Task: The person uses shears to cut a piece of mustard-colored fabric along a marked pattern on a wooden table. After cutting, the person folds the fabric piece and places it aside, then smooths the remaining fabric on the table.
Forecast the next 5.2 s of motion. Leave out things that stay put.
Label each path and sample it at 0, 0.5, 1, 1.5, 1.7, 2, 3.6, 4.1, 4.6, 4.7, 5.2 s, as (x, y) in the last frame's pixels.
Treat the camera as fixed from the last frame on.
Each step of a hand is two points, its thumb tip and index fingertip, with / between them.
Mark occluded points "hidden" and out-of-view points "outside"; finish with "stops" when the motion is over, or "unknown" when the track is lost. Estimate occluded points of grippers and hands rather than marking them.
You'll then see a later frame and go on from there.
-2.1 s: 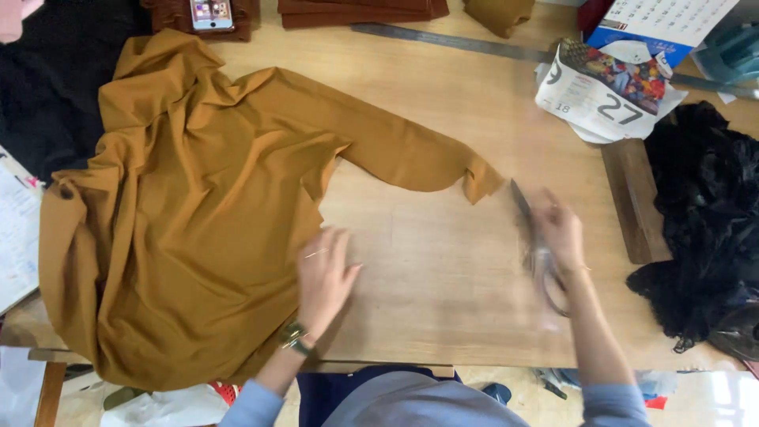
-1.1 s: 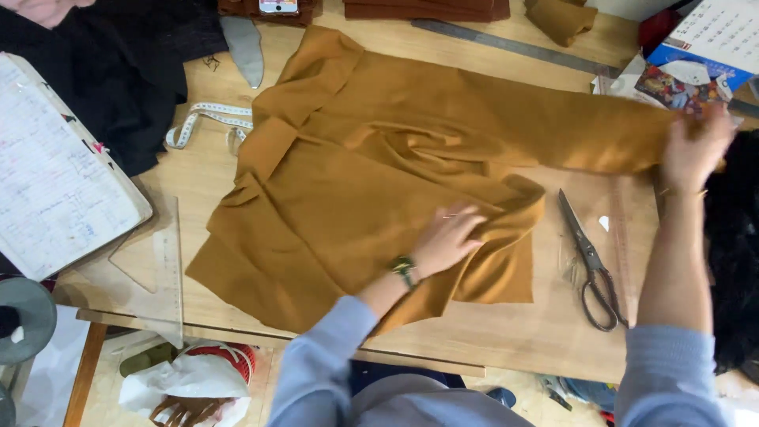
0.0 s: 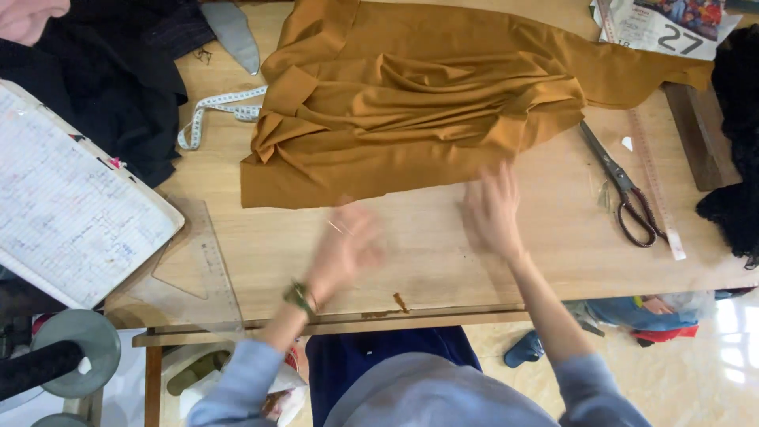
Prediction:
large mustard fabric piece: (415, 104) (424, 113) (424, 113) (424, 113) (424, 113) (424, 113) (426, 131) (446, 131) outside (398, 38) (427, 160)
wooden drawer: (332, 325) (333, 328) (340, 327) (353, 342) (349, 338) (347, 343) hidden hidden hidden hidden hidden
small mustard fabric scrap: (401, 302) (353, 324) (300, 348) outside hidden hidden hidden hidden hidden hidden hidden
left hand: (374, 247)/(365, 213) (411, 307)/(404, 308) (274, 363)/(278, 364) outside outside (282, 369)/(274, 366) (272, 277)/(249, 244) (245, 98)/(245, 110) outside (85, 128)/outside (216, 318)/(176, 303)
right hand: (475, 192)/(484, 166) (443, 334)/(442, 317) (447, 347)/(446, 333) (455, 370)/(451, 359) (455, 366)/(454, 353) (450, 353)/(459, 338) (626, 176)/(617, 158) (612, 120)/(618, 84) outside outside (685, 253)/(687, 247)

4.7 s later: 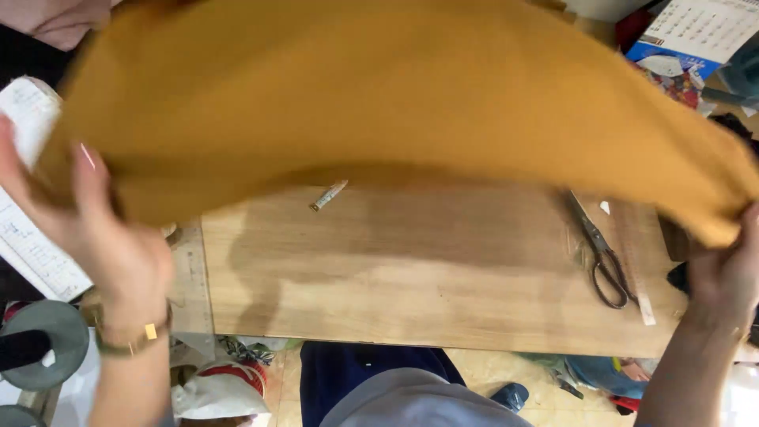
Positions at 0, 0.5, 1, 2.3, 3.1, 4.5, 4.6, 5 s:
large mustard fabric piece: (385, 101) (407, 206) (395, 243) (390, 217) (388, 221) (382, 239) (372, 239) (371, 241)
left hand: (90, 148)/outside (180, 333)/(143, 313) (215, 244)/(193, 237) (221, 315)/(208, 320) (198, 317)/(195, 319) (314, 211)/(282, 192) (312, 209)/(281, 191) (305, 223)/(281, 202)
right hand: (754, 202)/(740, 171) (646, 325)/(649, 319) (597, 246)/(605, 231) (555, 282)/(565, 287) (575, 277)/(584, 286) (596, 126)/(601, 124) (546, 128)/(550, 123) (478, 190)/(482, 177)

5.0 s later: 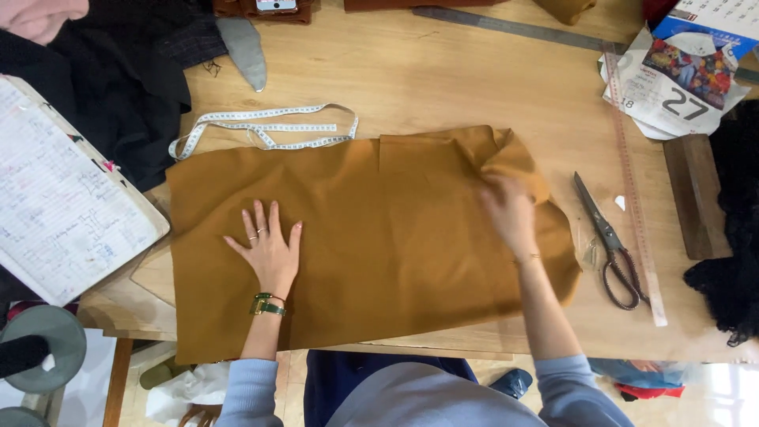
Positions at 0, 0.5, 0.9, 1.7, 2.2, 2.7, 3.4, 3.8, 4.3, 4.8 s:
large mustard fabric piece: (368, 243) (366, 246) (369, 249) (373, 243) (472, 223) (402, 239) (399, 234) (384, 234) (390, 231) (421, 171)
left hand: (299, 224)/(274, 203) (408, 190)/(417, 169) (475, 177)/(470, 164) (409, 175)/(408, 153) (474, 260)/(466, 226) (341, 225)/(350, 221) (337, 182)/(326, 176) (318, 169)/(307, 159) (327, 211)/(320, 218) (325, 136)/(318, 128)
right hand: (482, 190)/(486, 175) (494, 168)/(480, 155) (517, 163)/(524, 154) (524, 171)/(542, 161) (659, 182)/(668, 178) (357, 235)/(361, 193) (395, 250)/(404, 239) (352, 311)/(352, 297) (468, 231)/(478, 220) (544, 166)/(542, 163)

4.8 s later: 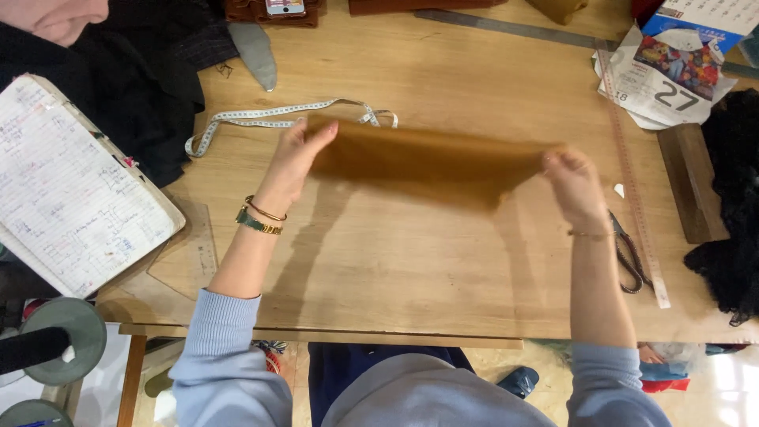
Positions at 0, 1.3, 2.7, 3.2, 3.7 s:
large mustard fabric piece: (427, 164) (417, 239) outside stops
white measuring tape: (285, 119) (285, 119) (316, 105) (268, 91) (273, 87)
left hand: (335, 129)/(328, 123) (393, 238)/(361, 236) (366, 155)/(353, 130) (322, 121)/(296, 107) (304, 109)/(282, 87)
right hand: (545, 156)/(543, 153) (435, 241)/(450, 213) (530, 86)/(541, 74) (446, 100)/(452, 82) (551, 257)/(573, 238)

